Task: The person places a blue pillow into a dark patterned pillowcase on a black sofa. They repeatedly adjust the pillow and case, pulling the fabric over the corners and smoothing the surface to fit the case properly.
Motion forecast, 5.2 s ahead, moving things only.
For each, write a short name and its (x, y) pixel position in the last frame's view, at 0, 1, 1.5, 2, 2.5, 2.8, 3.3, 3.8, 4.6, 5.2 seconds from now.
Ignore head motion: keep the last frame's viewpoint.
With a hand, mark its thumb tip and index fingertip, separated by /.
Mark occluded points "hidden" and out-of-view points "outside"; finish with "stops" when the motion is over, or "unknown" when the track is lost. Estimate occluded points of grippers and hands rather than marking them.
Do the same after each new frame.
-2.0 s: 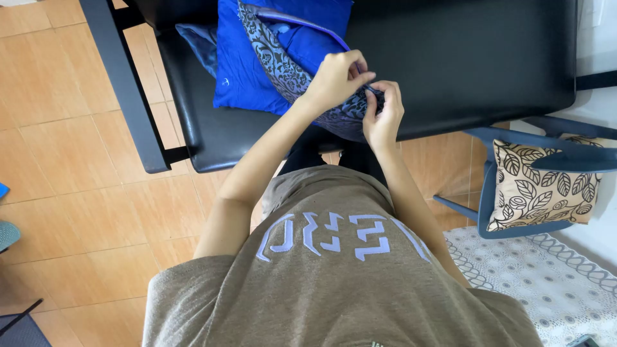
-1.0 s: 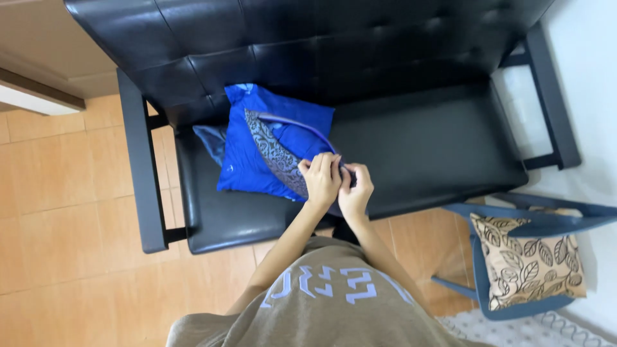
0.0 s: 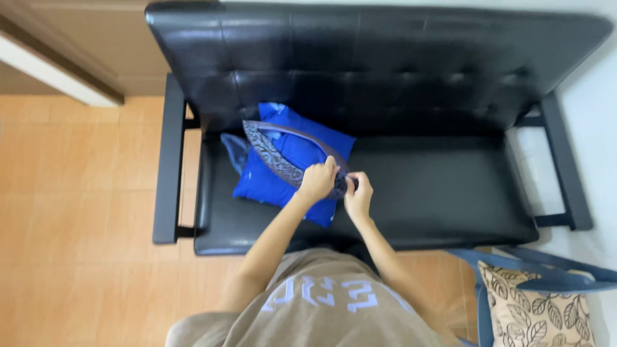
dark patterned pillowcase: (287, 169) (285, 164) (281, 166) (287, 158) (307, 148) (308, 172) (306, 166) (301, 169) (299, 160) (310, 159)
blue inner pillow: (301, 151) (300, 151) (298, 151) (303, 139) (329, 139) (327, 160) (322, 150) (318, 149) (321, 145) (323, 140)
left hand: (337, 165)/(331, 166) (341, 176)/(341, 173) (334, 171)/(334, 165) (333, 161)/(333, 159) (336, 188)/(339, 159) (338, 203)/(339, 195) (355, 172)/(354, 181) (352, 176)/(349, 178) (348, 170)/(346, 171) (353, 168)/(350, 159)
right hand: (349, 177)/(351, 176) (350, 177)/(353, 171) (340, 174)/(342, 173) (342, 169)/(344, 171) (358, 175)/(361, 177) (358, 180)/(360, 183) (362, 178)/(363, 178) (349, 184)/(356, 177) (354, 177)/(357, 179) (364, 176)/(367, 177)

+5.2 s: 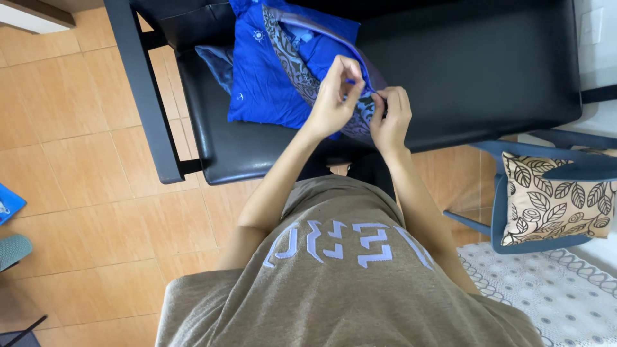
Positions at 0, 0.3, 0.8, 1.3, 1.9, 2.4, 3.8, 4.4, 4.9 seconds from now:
dark patterned pillowcase: (307, 82) (305, 87) (305, 87) (302, 86) (309, 73) (363, 56) (331, 54) (332, 69) (320, 81)
blue inner pillow: (320, 53) (318, 56) (318, 64) (315, 60) (324, 45) (398, 26) (362, 46) (367, 59) (349, 58)
left hand: (363, 86)/(358, 75) (344, 82)/(351, 69) (353, 95)/(351, 88) (348, 93)/(348, 88) (357, 91)/(352, 91) (356, 109)/(355, 66) (332, 107)/(328, 101) (342, 109)/(337, 108) (330, 118)/(327, 119)
right hand: (377, 93)/(381, 96) (369, 89)/(376, 92) (363, 93)/(367, 95) (363, 93)/(366, 95) (369, 94)/(370, 96) (366, 71)/(368, 75) (333, 88)/(336, 89) (351, 92)/(352, 92) (344, 85)/(346, 88)

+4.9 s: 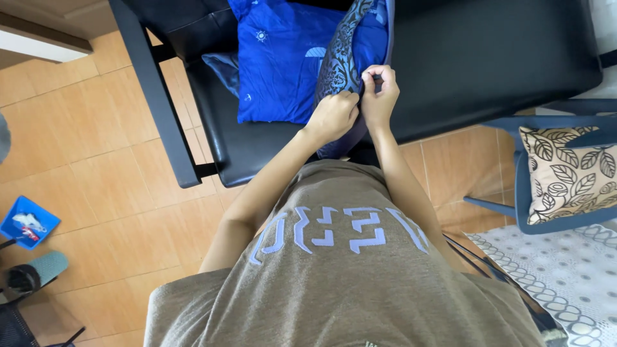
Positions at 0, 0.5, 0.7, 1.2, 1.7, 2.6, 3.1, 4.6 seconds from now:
dark patterned pillowcase: (342, 69) (344, 98) (341, 98) (336, 62) (333, 59) (332, 43) (331, 47) (335, 88)
blue inner pillow: (370, 43) (363, 43) (359, 54) (355, 52) (356, 35) (361, 15) (356, 23) (351, 45)
left hand: (354, 106)/(351, 108) (358, 75)/(357, 74) (351, 95)/(345, 89) (352, 95)/(350, 86) (357, 87)/(349, 80) (352, 71)/(350, 69) (344, 82)/(344, 81) (324, 42)/(324, 45)
right hand: (366, 72)/(369, 74) (360, 86)/(363, 83) (358, 95)/(360, 92) (352, 93)/(355, 90) (355, 69)/(360, 70) (357, 47)/(360, 48) (354, 49)/(358, 51) (345, 101)/(334, 70)

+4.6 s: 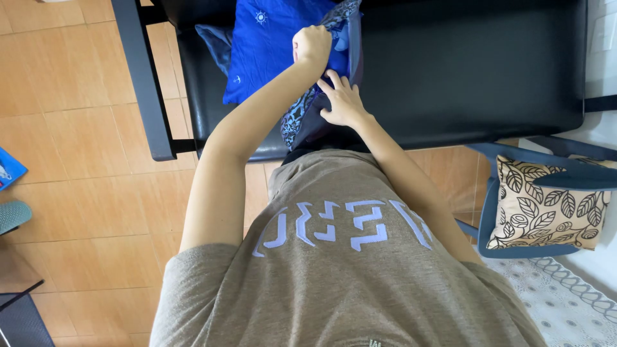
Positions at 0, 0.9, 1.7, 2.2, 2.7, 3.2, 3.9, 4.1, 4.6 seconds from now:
dark patterned pillowcase: (318, 96) (322, 97) (336, 102) (338, 98) (336, 95) (321, 78) (333, 76) stops
blue inner pillow: (338, 56) (352, 58) (363, 69) (365, 63) (361, 61) (347, 62) (359, 62) stops
left hand: (312, 48)/(312, 51) (343, 58)/(338, 62) (350, 77)/(348, 80) (356, 66)/(348, 70) (349, 62)/(343, 65) (330, 110)/(317, 102) (338, 106)/(333, 106) stops
right hand: (325, 112)/(318, 79) (328, 108)/(330, 88) (344, 93)/(341, 77) (340, 121)/(350, 98) (335, 115)/(340, 105) (331, 103)/(331, 99) (339, 103)/(342, 99) (340, 102)/(345, 97) (347, 100)/(346, 98)

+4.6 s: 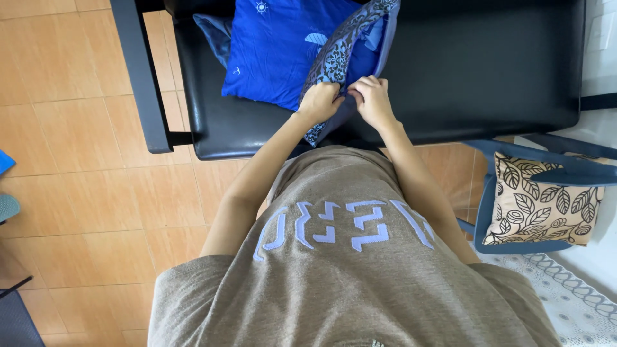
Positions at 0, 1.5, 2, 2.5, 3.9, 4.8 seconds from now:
dark patterned pillowcase: (335, 67) (354, 72) (363, 79) (352, 90) (365, 93) (377, 93)
blue inner pillow: (364, 56) (382, 49) (397, 45) hidden hidden hidden
left hand: (343, 99)/(334, 98) (353, 112)/(352, 109) (353, 120)/(352, 120) (342, 131)/(337, 128) (343, 128)/(341, 125) (324, 113)/(329, 131)
right hand: (349, 94)/(348, 92) (374, 75)/(376, 77) (390, 65)/(392, 67) (366, 91)/(369, 91) (412, 54)/(418, 56) (389, 105)/(394, 92)

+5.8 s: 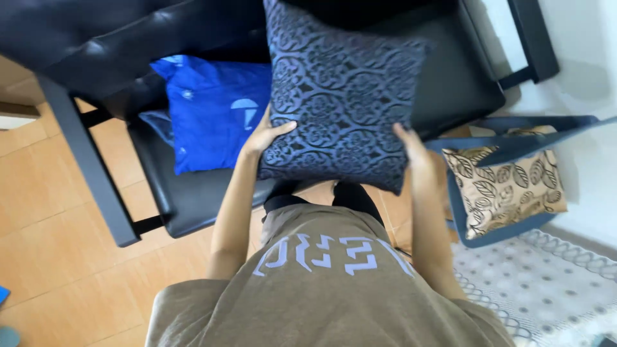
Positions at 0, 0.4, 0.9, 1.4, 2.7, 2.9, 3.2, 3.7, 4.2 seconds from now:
dark patterned pillowcase: (339, 104) (347, 113) (358, 116) (441, 129) (479, 165) (486, 164) (490, 166) (547, 182) (547, 182)
left hand: (296, 128)/(282, 97) (306, 146)/(289, 117) (314, 145)/(295, 116) (382, 158)/(366, 120) (440, 192)/(442, 160) (435, 195)/(434, 163) (375, 217)/(367, 194) (365, 252)/(355, 241) (330, 249)/(318, 244)
right hand: (397, 126)/(391, 124) (413, 135)/(401, 129) (399, 145)/(409, 131) (477, 177)/(500, 158) (495, 192)/(519, 201) (503, 183)/(551, 185) (472, 176)/(511, 168) (420, 185)/(441, 168) (366, 196)/(375, 179)

